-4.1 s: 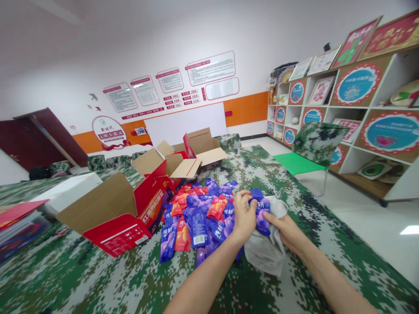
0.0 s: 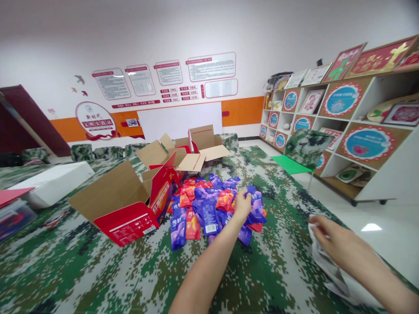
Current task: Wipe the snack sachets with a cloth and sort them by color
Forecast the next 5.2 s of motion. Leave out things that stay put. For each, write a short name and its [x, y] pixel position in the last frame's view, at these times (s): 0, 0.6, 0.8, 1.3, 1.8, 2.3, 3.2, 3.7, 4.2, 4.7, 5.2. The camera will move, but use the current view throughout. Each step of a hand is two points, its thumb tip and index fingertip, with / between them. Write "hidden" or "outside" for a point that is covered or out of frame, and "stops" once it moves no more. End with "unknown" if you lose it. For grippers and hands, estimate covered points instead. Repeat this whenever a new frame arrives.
white cloth: [337, 270] [353, 249] stops
purple snack sachet: [255, 206] [259, 194] [259, 196] [262, 198] [266, 194] [284, 192] [289, 193] stops
purple snack sachet: hidden hidden hidden hidden hidden [254, 205] [258, 208] [261, 198] [257, 204] [260, 199] [260, 200]
left hand: [250, 194]/[250, 192] [254, 198]/[253, 197] [254, 196]/[255, 197] [255, 199]/[257, 199] [255, 199]/[256, 194] [251, 207]/[251, 205] [259, 217]/[249, 202] [260, 198]/[256, 188] [246, 187]/[246, 192] [253, 192]/[253, 196] [253, 193]/[253, 191]
right hand: [309, 228]/[308, 225] [260, 198]/[254, 199] [265, 197]/[259, 202] [268, 198]/[262, 207] [274, 190]/[270, 197] [286, 185]/[289, 191] [265, 203]/[266, 200] [260, 200]/[258, 199] [262, 202]/[261, 210] [267, 200]/[266, 209] [267, 199]/[263, 205]

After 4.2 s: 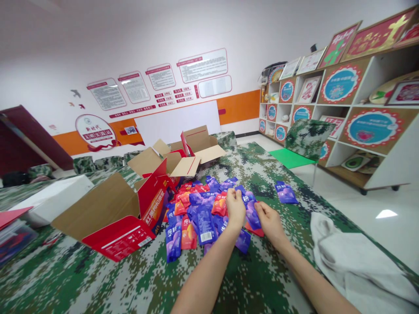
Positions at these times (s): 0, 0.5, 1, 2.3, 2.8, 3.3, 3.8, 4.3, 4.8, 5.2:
purple snack sachet: [249, 209] [253, 203] [254, 205] [286, 192] stops
red snack sachet: [255, 229] [255, 229] [255, 229] [259, 216] [267, 214] [266, 211] [269, 200] [300, 230] [297, 236] [311, 235]
red snack sachet: [220, 204] [220, 204] [220, 204] [220, 204] [220, 204] [220, 204] [220, 204] [220, 204] [218, 202] [242, 209]
left hand: [239, 191]/[239, 196] [246, 196]/[248, 199] [246, 196]/[247, 194] [265, 219]/[260, 216] [268, 211]/[265, 215] [263, 206]/[262, 211] [254, 205]/[254, 206] [257, 210]/[259, 209] [228, 202]/[226, 199] [233, 201]/[235, 196]
right hand: [256, 206]/[256, 214] [262, 203]/[262, 212] [262, 203]/[258, 209] [267, 195]/[269, 198] [273, 192]/[277, 203] [276, 188]/[274, 197] [275, 194]/[274, 199] [301, 221]/[304, 224] [289, 212]/[293, 212] [250, 204]/[248, 205]

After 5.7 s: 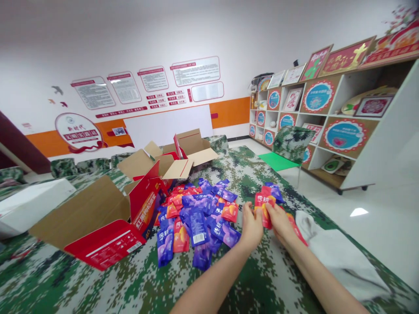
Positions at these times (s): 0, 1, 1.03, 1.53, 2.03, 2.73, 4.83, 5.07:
red snack sachet: [264, 207] [270, 224] [270, 224] [277, 230] [282, 230] stops
red snack sachet: [230, 212] [230, 212] [230, 212] [233, 207] [258, 224] [268, 226] [271, 228] [271, 228]
left hand: [258, 211]/[257, 204] [267, 234]/[266, 231] [268, 235]/[266, 230] [234, 211]/[228, 205] [253, 221]/[253, 222] [262, 227]/[262, 227] [252, 235]/[253, 225] [244, 230]/[246, 224]
right hand: [266, 204]/[261, 205] [279, 225]/[281, 226] [279, 225]/[282, 226] [289, 229]/[292, 228] [265, 220]/[263, 222] [274, 223]/[275, 227] unknown

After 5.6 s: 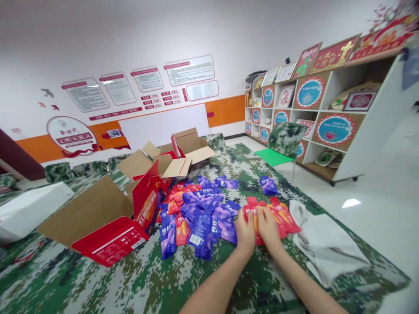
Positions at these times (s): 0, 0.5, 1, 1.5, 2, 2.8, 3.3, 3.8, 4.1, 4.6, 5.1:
red snack sachet: [253, 215] [260, 218] [257, 223] stops
purple snack sachet: [223, 214] [223, 214] [223, 214] [216, 208] [225, 198] [246, 197] [265, 182] [264, 182] [270, 181] stops
purple snack sachet: [228, 231] [228, 231] [228, 231] [228, 231] [228, 231] [228, 231] [223, 226] [219, 222] [220, 205] [233, 192] [249, 189]
left hand: [248, 211]/[250, 212] [256, 219]/[256, 215] [247, 221]/[250, 214] [229, 213]/[223, 205] [224, 199]/[222, 194] [238, 193]/[239, 191] [241, 227]/[240, 221] [234, 230]/[223, 213] [227, 208]/[225, 205] [223, 186]/[223, 189] [247, 196]/[241, 191]
right hand: [259, 208]/[256, 213] [263, 209]/[263, 210] [260, 205]/[259, 196] [243, 205]/[242, 200] [237, 201]/[236, 200] [252, 190]/[251, 196] [269, 183]/[270, 183] [265, 182]/[267, 179] [247, 190]/[247, 186] [238, 193]/[237, 191] unknown

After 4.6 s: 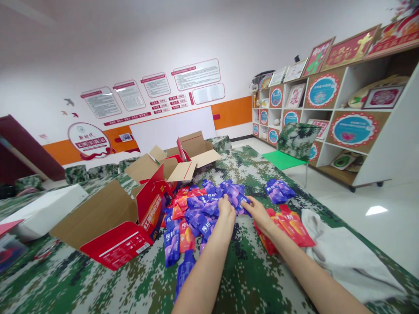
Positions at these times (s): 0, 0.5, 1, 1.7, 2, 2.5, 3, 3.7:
purple snack sachet: [238, 200] [256, 196] [267, 184] [272, 184] [271, 183] [273, 187] stops
purple snack sachet: [237, 189] [237, 189] [237, 189] [239, 188] [241, 190] [247, 198] [255, 209] [241, 218]
left hand: [228, 192]/[227, 196] [254, 203]/[248, 198] [265, 198]/[265, 194] [243, 195]/[240, 186] [247, 197]/[240, 188] [252, 204]/[256, 202] [246, 210]/[254, 204] [235, 203]/[240, 210]

